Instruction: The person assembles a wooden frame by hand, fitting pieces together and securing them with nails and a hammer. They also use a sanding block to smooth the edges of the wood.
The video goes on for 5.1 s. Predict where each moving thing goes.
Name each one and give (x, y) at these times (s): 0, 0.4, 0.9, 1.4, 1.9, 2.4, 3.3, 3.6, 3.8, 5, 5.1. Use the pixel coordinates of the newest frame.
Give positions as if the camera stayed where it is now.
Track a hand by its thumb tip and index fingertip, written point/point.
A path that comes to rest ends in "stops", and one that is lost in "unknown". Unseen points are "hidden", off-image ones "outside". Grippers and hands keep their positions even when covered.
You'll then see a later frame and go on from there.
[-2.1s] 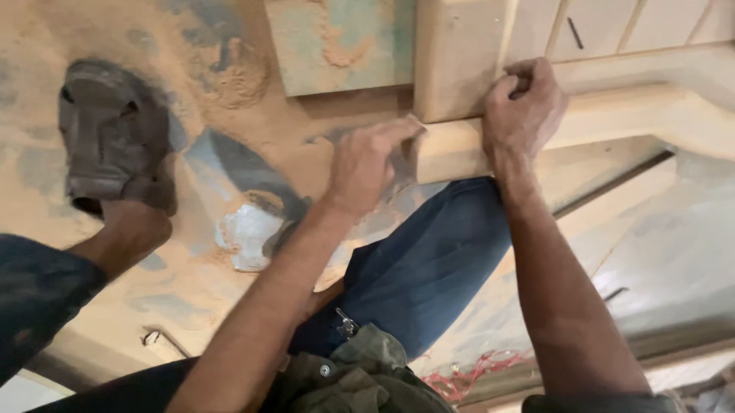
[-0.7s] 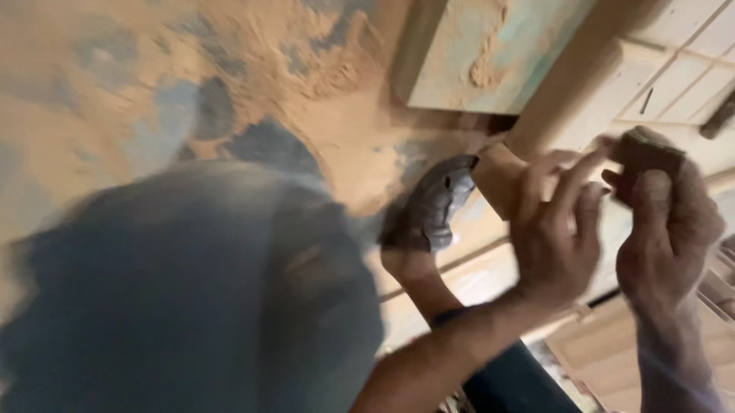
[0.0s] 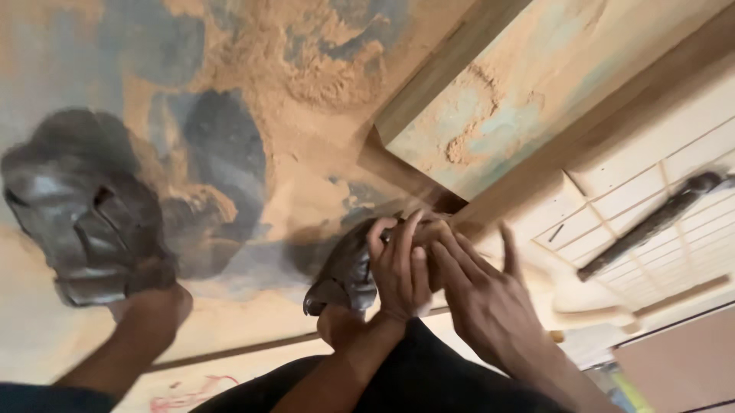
folded brown sandpaper piece: (434, 247) (432, 282) (418, 249) (427, 270) (396, 246) hidden hidden hidden hidden (456, 295) (472, 296)
left hand: (417, 245)/(419, 209) (414, 256)/(416, 229) (390, 246)/(411, 235) (387, 235)/(413, 243) (398, 224)/(421, 227) (375, 214)/(423, 207) (345, 249)/(411, 217) (345, 240)/(416, 209) (344, 231)/(414, 198) (395, 265)/(422, 215) (440, 314)/(459, 259)
right hand: (454, 278)/(438, 242) (467, 287)/(431, 263) (436, 271)/(417, 250) (440, 267)/(414, 249) (433, 278)/(402, 264) (396, 284)/(380, 273) (406, 314)/(399, 266) (414, 327)/(420, 257) (389, 338)/(399, 258) (485, 316)/(461, 298) (495, 315)/(481, 302)

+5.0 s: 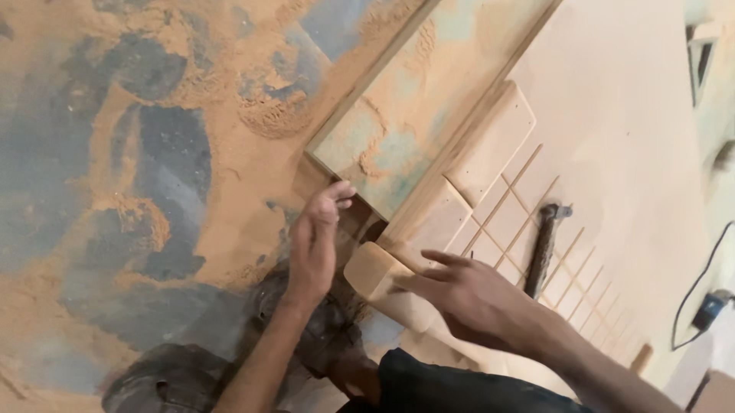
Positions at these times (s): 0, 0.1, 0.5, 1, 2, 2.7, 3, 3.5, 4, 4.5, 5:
folded brown sandpaper piece: (399, 285) (413, 281) (475, 224) (530, 174) (533, 161) (543, 151) (545, 152) (536, 151) (537, 153) (542, 153) (546, 160)
folded brown sandpaper piece: hidden hidden (410, 221) (414, 217) (522, 79) (529, 95) (532, 103) (536, 74) (455, 200) (506, 141) (495, 170)
left hand: (334, 209)/(352, 189) (378, 230)/(385, 201) (403, 220)/(402, 200) (430, 250)/(413, 209) (526, 148)/(508, 88) (563, 139)/(539, 70) (547, 151)/(537, 78) (536, 142)/(521, 78) (486, 257)/(455, 185) (527, 209)/(519, 122) (503, 205)/(506, 149)
right hand: (429, 298)/(404, 285) (437, 294)/(422, 285) (518, 190)/(534, 173) (529, 161)/(537, 150) (535, 152)/(539, 141) (541, 150)/(548, 139) (540, 151)/(546, 140) (537, 150)/(544, 141) (534, 157)/(540, 146) (537, 155)/(548, 144) (539, 162)/(553, 150)

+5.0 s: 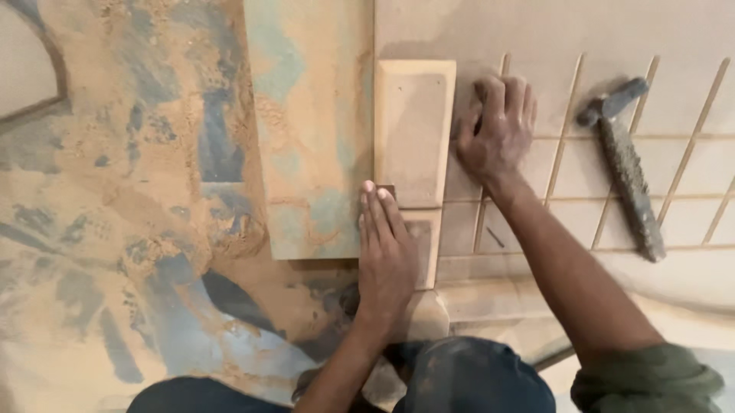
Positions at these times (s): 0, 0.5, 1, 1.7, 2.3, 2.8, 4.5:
folded brown sandpaper piece: (480, 98) (477, 94) (475, 99) (478, 91) (477, 94) (477, 98) (473, 235)
folded brown sandpaper piece: (385, 195) (386, 181) (390, 197) (390, 111) (395, 88) (391, 78) hidden
left hand: (425, 214)/(379, 169) (386, 206)/(381, 173) (391, 212)/(392, 181) (417, 163)/(388, 116) (429, 136)/(396, 88) (422, 121)/(392, 80) (370, 38)/(355, 27)
right hand: (475, 103)/(478, 81) (473, 104)/(480, 77) (470, 107)/(481, 76) (479, 103)/(482, 81) (476, 105)/(482, 78) (478, 105)/(482, 81) (477, 229)/(490, 218)

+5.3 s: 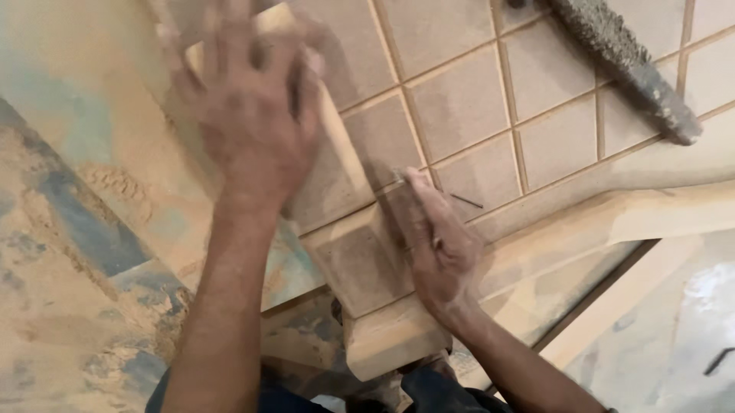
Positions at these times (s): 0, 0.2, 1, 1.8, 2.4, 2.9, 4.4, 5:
folded brown sandpaper piece: (399, 206) (366, 188) (348, 137) hidden hidden hidden hidden (371, 226)
folded brown sandpaper piece: hidden (234, 76) (229, 74) (230, 76) (219, 83) hidden hidden hidden
left hand: (313, 71)/(291, 37) (252, 27)/(249, 5) (231, 14)/(231, 3) (235, 39)/(231, 24) (204, 20)/(216, 8) (188, 40)/(202, 18) (158, 53)/(189, 33) (160, 48)/(176, 31)
right hand: (412, 204)/(415, 176) (379, 233)/(379, 191) (358, 185)/(351, 129) (376, 214)/(348, 164) (337, 106)/(299, 43) (361, 137)/(313, 97) (359, 205)/(320, 194) (409, 248)/(360, 236)

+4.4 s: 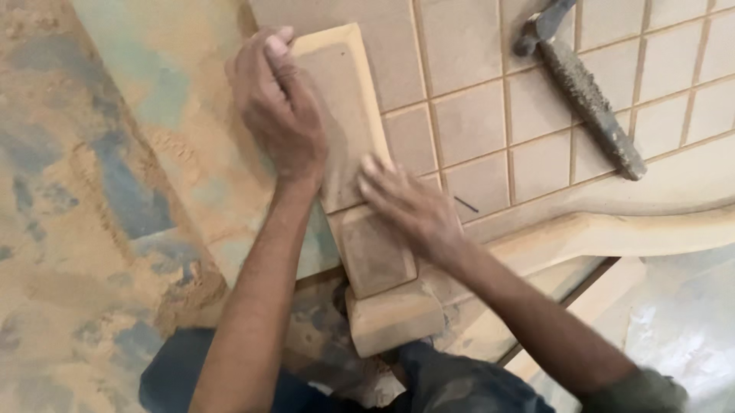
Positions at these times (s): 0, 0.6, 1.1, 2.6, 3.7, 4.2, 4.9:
folded brown sandpaper piece: hidden (388, 213) hidden (451, 49) hidden (365, 54) (372, 48)
folded brown sandpaper piece: hidden hidden hidden (260, 75) (321, 1) (288, 11) outside
left hand: (276, 40)/(290, 31) (272, 38)/(276, 28) (249, 44)/(266, 28) (259, 61)/(255, 19) (299, 5)/outside (268, 14)/outside outside
right hand: (382, 193)/(356, 176) (417, 236)/(380, 219) (392, 125)/(356, 67) (436, 39)/(440, 25) (411, 7)/outside (371, 46)/(378, 30) (376, 29)/(384, 20)

